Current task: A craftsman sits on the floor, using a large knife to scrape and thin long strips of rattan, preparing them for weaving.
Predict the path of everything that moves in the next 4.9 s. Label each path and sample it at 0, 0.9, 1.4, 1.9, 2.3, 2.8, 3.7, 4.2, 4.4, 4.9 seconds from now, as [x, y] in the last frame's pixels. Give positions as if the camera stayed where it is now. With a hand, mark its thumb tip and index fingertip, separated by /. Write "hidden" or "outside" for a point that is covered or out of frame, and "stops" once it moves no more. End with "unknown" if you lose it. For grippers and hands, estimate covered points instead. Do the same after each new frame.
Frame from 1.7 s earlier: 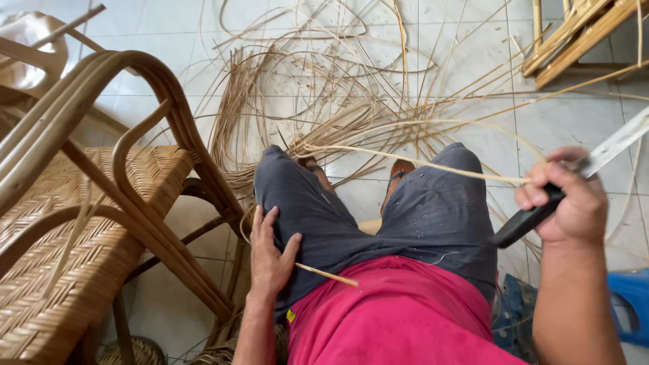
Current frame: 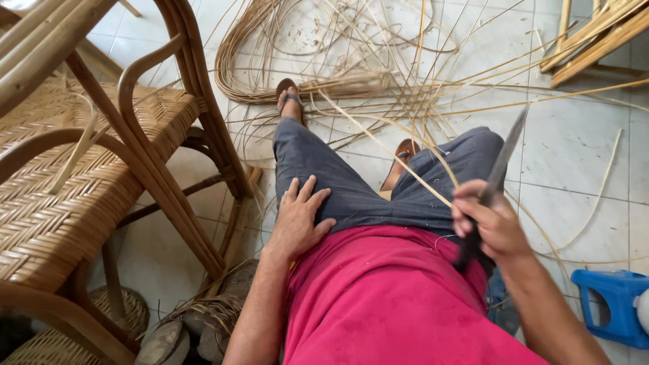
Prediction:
large black-handled knife: [493, 185] hidden hidden hidden [465, 186] [453, 187] [481, 179] [450, 185] [449, 187] [443, 188]
long thin rattan strip: [416, 177] hidden hidden hidden [449, 165] [426, 191] [445, 187] [433, 203] [431, 195] [427, 196]
left hand: [333, 224]/[328, 192] [482, 202]/[503, 144] outside outside [442, 227]/[452, 191] [425, 229]/[417, 209] [446, 238]/[417, 242] [436, 247]/[412, 255] [425, 239]/[415, 244] [418, 234]/[420, 227]

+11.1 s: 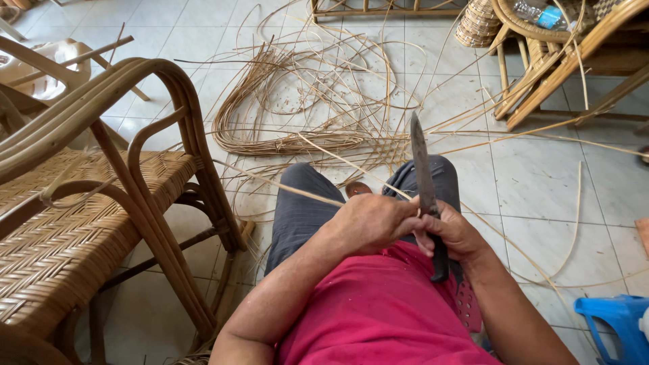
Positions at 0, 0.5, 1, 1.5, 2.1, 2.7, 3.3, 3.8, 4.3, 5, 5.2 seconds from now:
large black-handled knife: [427, 196] [404, 202] [472, 173] [502, 182] [497, 207] [393, 183] [406, 176] [400, 183] [390, 195] [387, 194] [382, 193]
long thin rattan strip: [408, 198] [375, 205] [395, 204] [378, 175] [385, 136] [359, 161] [391, 208] [390, 206] [380, 212] [373, 222] [370, 223]
left hand: [420, 220]/[413, 219] [374, 231]/[369, 233] [345, 214]/[344, 212] [290, 167]/[286, 169] [310, 84]/[294, 59] [396, 225]/[395, 196] [388, 225]/[388, 234] [391, 226]/[386, 251] [385, 236]/[391, 239] [378, 257]/[385, 253] [378, 263]/[383, 261]
right hand: [419, 220]/[407, 211] [383, 223]/[389, 220] [447, 192]/[453, 193] [483, 189]/[477, 194] [488, 212]/[472, 218] [382, 192]/[385, 218] [388, 186]/[384, 203] [387, 185]/[379, 197] [378, 192]/[372, 203] [373, 188]/[365, 203] [366, 190]/[360, 207]

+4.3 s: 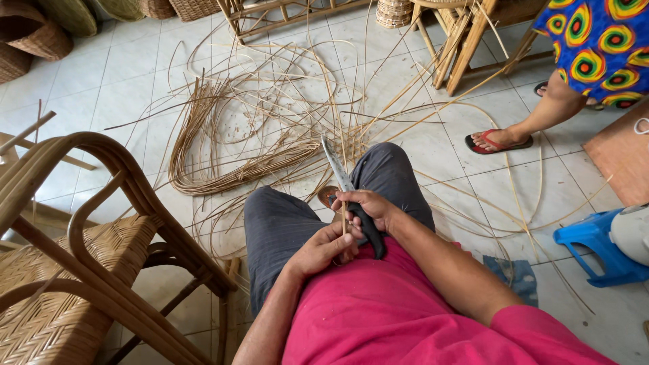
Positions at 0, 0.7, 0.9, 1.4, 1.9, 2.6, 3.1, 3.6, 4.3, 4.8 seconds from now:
large black-handled knife: [350, 195] [345, 195] [339, 197] [277, 225] [330, 228] [306, 243] [307, 244] [307, 246] [347, 193] [382, 150]
long thin rattan strip: [344, 215] [338, 227] [335, 229] [299, 249] [290, 261] [288, 247] [287, 250] [288, 250] [308, 226] [303, 203]
left hand: [352, 237]/[360, 238] [350, 260]/[357, 254] [352, 266]/[357, 262] [351, 270]/[356, 263] [323, 260]/[329, 248] [301, 242]/[307, 231] [301, 242]/[307, 231] [302, 243]/[307, 233] [283, 225]/[296, 221] [192, 222]/[209, 214]
right hand: [337, 195]/[335, 207] [329, 194]/[328, 210] [323, 199]/[323, 216] [278, 244]/[291, 236] [328, 245]/[316, 242] [312, 253]/[301, 249] [312, 254]/[301, 251] [314, 255]/[301, 250] [344, 219]/[340, 220] [375, 177]/[378, 175]

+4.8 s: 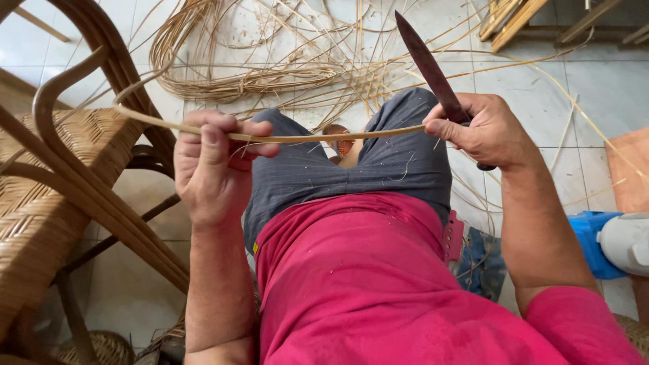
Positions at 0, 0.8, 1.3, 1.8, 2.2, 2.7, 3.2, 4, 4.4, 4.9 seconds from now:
large black-handled knife: [444, 93] [434, 97] [405, 92] [479, 22] [465, 104] [480, 87] [402, 136] [441, 182] [443, 168] [517, 141]
long thin rattan strip: [340, 137] [313, 129] [252, 137] [257, 111] [287, 132] [301, 127] [355, 173] [365, 190] [369, 188] [398, 178]
left hand: [205, 129]/[226, 124] [129, 111]/[148, 100] [44, 157]/[55, 152] outside/[4, 161] [56, 129]/[70, 129] [80, 143]/[88, 120] [350, 175]/[359, 169] [314, 155]/[324, 155] [330, 168]/[326, 159] [308, 180]/[305, 153]
right hand: [425, 124]/[429, 123] [410, 127]/[435, 126] [402, 115]/[406, 114] [457, 50]/[482, 59] [460, 124]/[503, 129] [468, 99]/[486, 108] [392, 164]/[383, 148] [435, 211]/[432, 211] [432, 203]/[421, 184] [481, 174]/[475, 171]

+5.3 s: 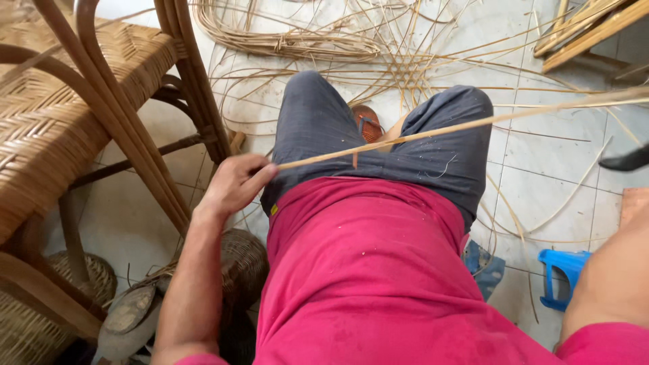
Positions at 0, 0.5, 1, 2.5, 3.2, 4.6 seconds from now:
large black-handled knife: [631, 121] outside [407, 118] outside [421, 90] [458, 97]
long thin rattan strip: [426, 134] [310, 91] [372, 81] [339, 84] [381, 137] [347, 128]
left hand: [274, 167]/[272, 173] [281, 130]/[288, 136] [394, 24]/[404, 20] outside [382, 144]/[390, 134] [254, 190]/[251, 202]

